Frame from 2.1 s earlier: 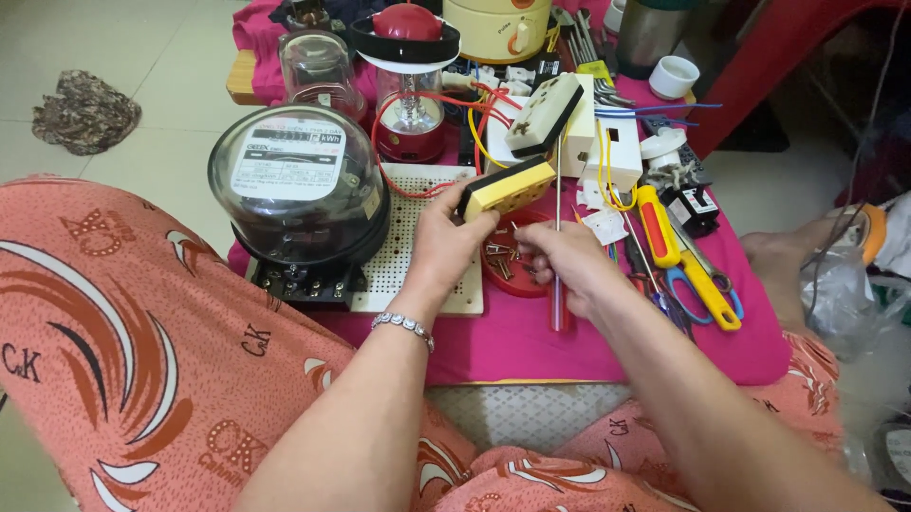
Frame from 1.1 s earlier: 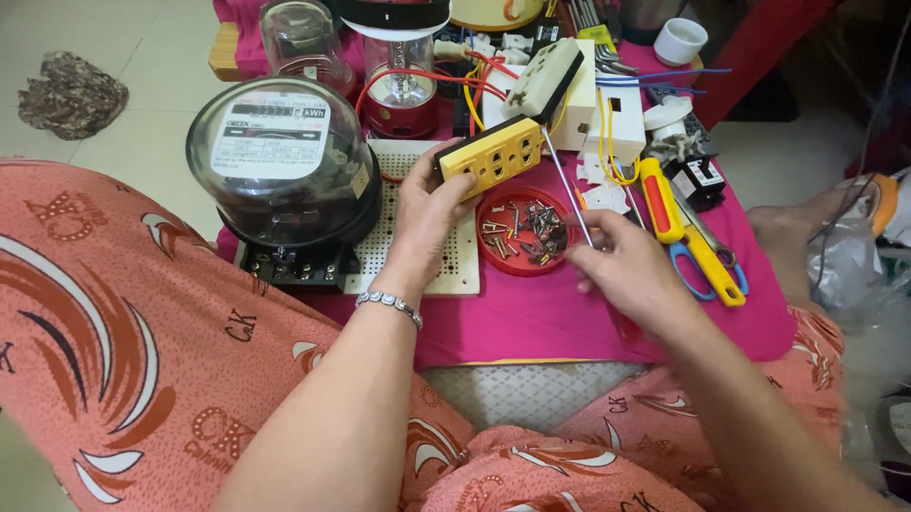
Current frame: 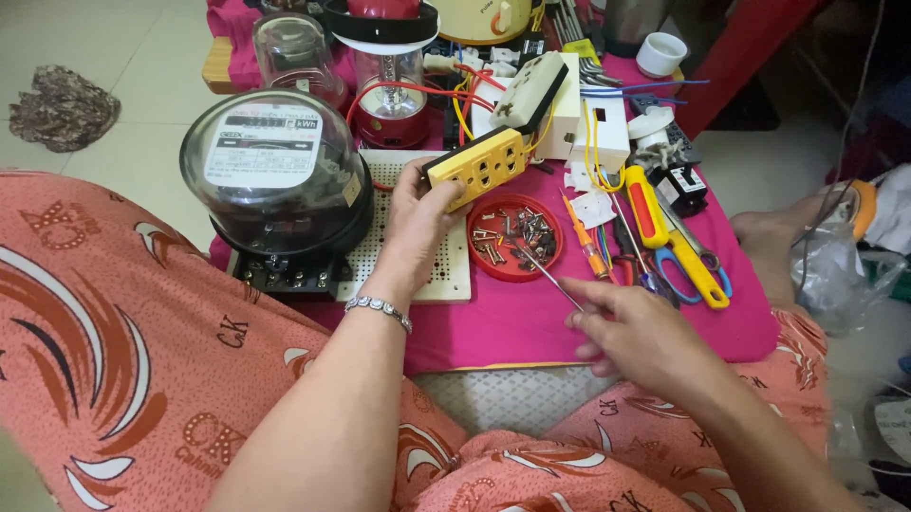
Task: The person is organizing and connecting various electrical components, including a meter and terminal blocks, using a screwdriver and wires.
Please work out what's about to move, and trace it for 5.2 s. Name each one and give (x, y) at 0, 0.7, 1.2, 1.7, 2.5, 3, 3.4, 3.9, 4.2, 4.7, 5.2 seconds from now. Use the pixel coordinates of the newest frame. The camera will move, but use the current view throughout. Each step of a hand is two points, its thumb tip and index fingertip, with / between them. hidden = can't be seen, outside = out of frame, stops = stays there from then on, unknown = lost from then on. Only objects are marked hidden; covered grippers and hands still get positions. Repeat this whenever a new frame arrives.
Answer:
black socket base with wires: (465, 148) (465, 149) (456, 152) (456, 152) (457, 152) (463, 153) (475, 158) (477, 167) (467, 156) (456, 158) (458, 158)
long red-handled screwdriver: (581, 307) (610, 316) (617, 314) (628, 323) (609, 283) (596, 277) (587, 278) (592, 285) (583, 280) (586, 284) (574, 289)
left hand: (466, 184)/(450, 158) (469, 190)/(459, 162) (464, 180)/(456, 160) (465, 178)/(466, 168) (471, 186)/(463, 168) (474, 196)/(468, 173) (479, 202)/(469, 164) (478, 210)/(470, 173) (474, 199)/(462, 166) (461, 202)/(452, 174) (463, 201)/(454, 172)
right hand: (582, 320)/(563, 282) (619, 327)/(597, 286) (624, 325)/(602, 280) (634, 334)/(612, 294) (615, 306)/(594, 260) (606, 290)/(582, 257) (606, 285)/(578, 258) (590, 303)/(578, 256) (589, 297)/(571, 281) (586, 305)/(571, 259) (569, 308)/(561, 264)

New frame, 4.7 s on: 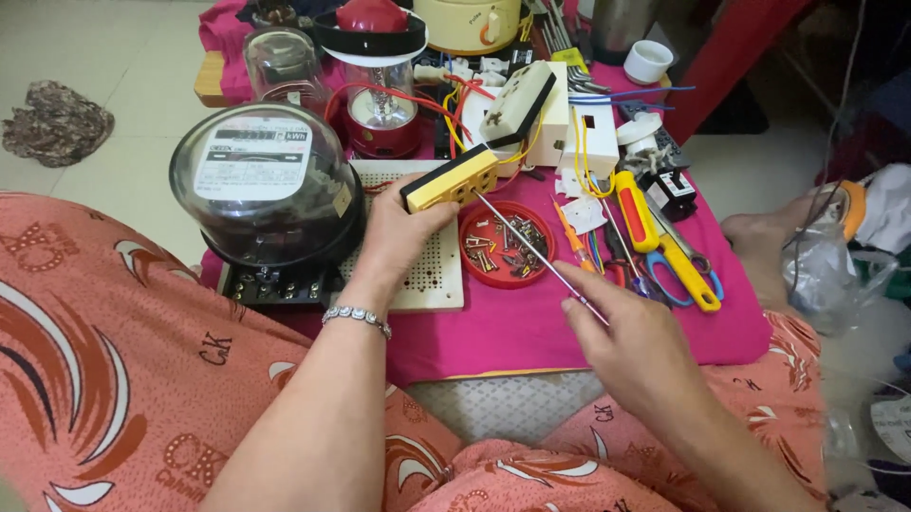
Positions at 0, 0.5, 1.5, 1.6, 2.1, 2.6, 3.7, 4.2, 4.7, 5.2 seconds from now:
right hand: (574, 313)/(558, 266) (557, 316)/(549, 272) (575, 317)/(568, 283) (574, 314)/(566, 285) (593, 293)/(550, 301) (575, 308)/(560, 283) (556, 291)/(553, 285) (560, 285)/(555, 285) (558, 286)/(553, 288) (555, 293)/(555, 286)

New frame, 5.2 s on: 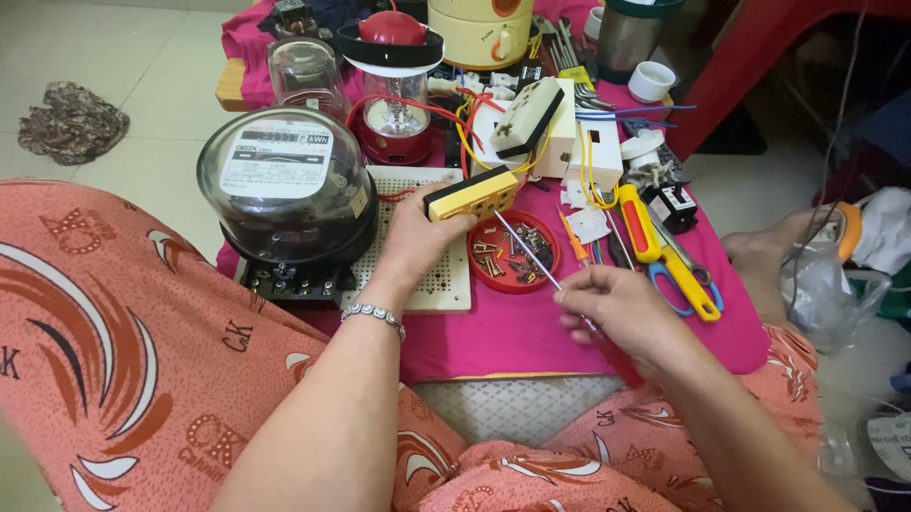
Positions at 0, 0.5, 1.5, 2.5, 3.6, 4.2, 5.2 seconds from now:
yellow socket cover: (474, 198) (475, 196) (474, 197) (484, 197) (461, 180) (459, 180) (518, 174)
black socket base with wires: (465, 182) (465, 180) (464, 182) (475, 182) (447, 168) (445, 167) (505, 166)
long red-handled screwdriver: (568, 299) (564, 297) (559, 259) (536, 241) (559, 241) (583, 253) hidden
left hand: (473, 222)/(461, 194) (475, 222)/(463, 193) (474, 225)/(461, 194) (487, 225)/(473, 193) (466, 201)/(442, 178) (463, 201)/(440, 179) (486, 192)/(494, 180)
right hand: (562, 297)/(562, 291) (549, 290)/(548, 280) (534, 245)/(537, 246) (506, 221)/(510, 223) (536, 233)/(545, 218) (585, 253)/(575, 234) (491, 186)/(537, 174)

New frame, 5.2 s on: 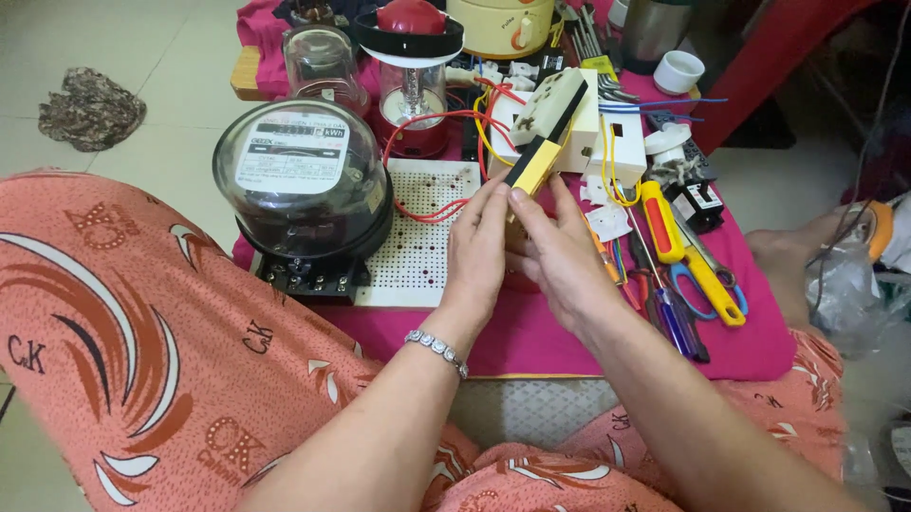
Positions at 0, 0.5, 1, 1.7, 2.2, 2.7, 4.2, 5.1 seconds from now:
yellow socket cover: (535, 169) (532, 170) (523, 179) (524, 180) (525, 180) (525, 188) (665, 194) (679, 209)
black socket base with wires: (522, 161) (521, 161) (513, 163) (515, 163) (515, 163) (506, 173) (496, 163) (475, 167)
left hand: (502, 188)/(509, 174) (498, 179)/(513, 164) (497, 171)/(493, 155) (511, 176)/(506, 167) (509, 180)/(506, 174) (494, 171)/(504, 178) (494, 179)/(499, 155) (471, 172)/(460, 153)
right hand: (509, 182)/(554, 169) (513, 179)/(553, 163) (504, 192)/(545, 172) (504, 198)/(544, 177) (501, 203)/(539, 174) (506, 200)/(538, 171) (675, 213)/(690, 210) (559, 284)/(552, 277)

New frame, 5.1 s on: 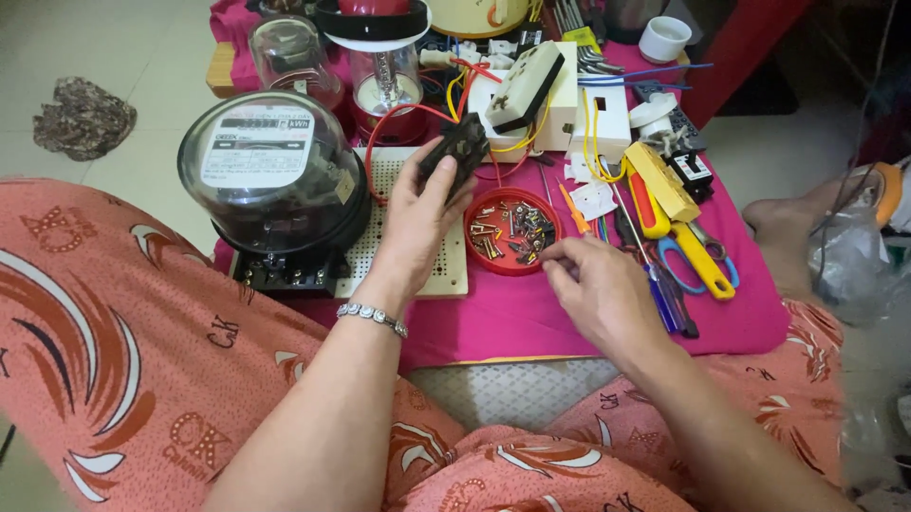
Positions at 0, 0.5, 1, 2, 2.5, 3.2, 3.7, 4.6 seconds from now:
black socket base with wires: (455, 154) (475, 168) stops
long red-handled screwdriver: (555, 228) (555, 228) (568, 246) (595, 262) (569, 280) (563, 285) stops
left hand: (450, 158)/(441, 140) (422, 155)/(446, 163) (426, 159)/(449, 164) (454, 164)/(462, 163) (445, 158)/(456, 161) (451, 160)/(461, 162) stops
right hand: (547, 269)/(540, 261) (587, 272)/(597, 249) (555, 285)/(563, 249) (581, 288)/(577, 253) (573, 291)/(563, 258) (572, 292)/(561, 264) stops

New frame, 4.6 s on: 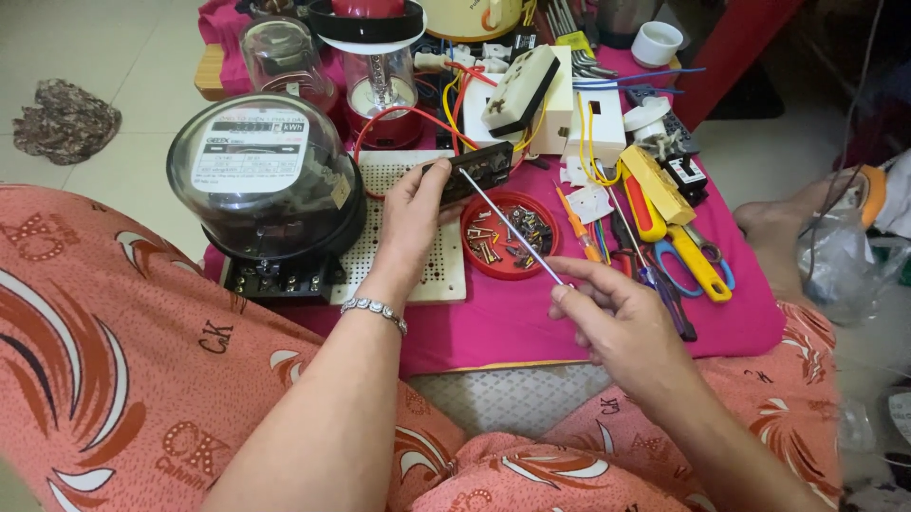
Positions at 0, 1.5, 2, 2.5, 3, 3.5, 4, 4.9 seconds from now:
long red-handled screwdriver: (557, 280) (552, 277) (557, 275) (557, 276) (551, 277) (547, 277) (538, 289) (541, 294)
left hand: (448, 161)/(457, 162) (446, 162)/(457, 163) (443, 161)/(451, 162) (443, 159)/(453, 164) (442, 169)/(458, 163) (455, 171)/(462, 170) (455, 175)/(456, 168) (455, 179)/(458, 177)
right hand: (560, 292)/(550, 265) (557, 292)/(547, 265) (562, 288)/(551, 263) (561, 288)/(550, 265) (560, 289)/(541, 268) (565, 284)/(535, 263) (552, 305)/(525, 274) (545, 306)/(520, 274)

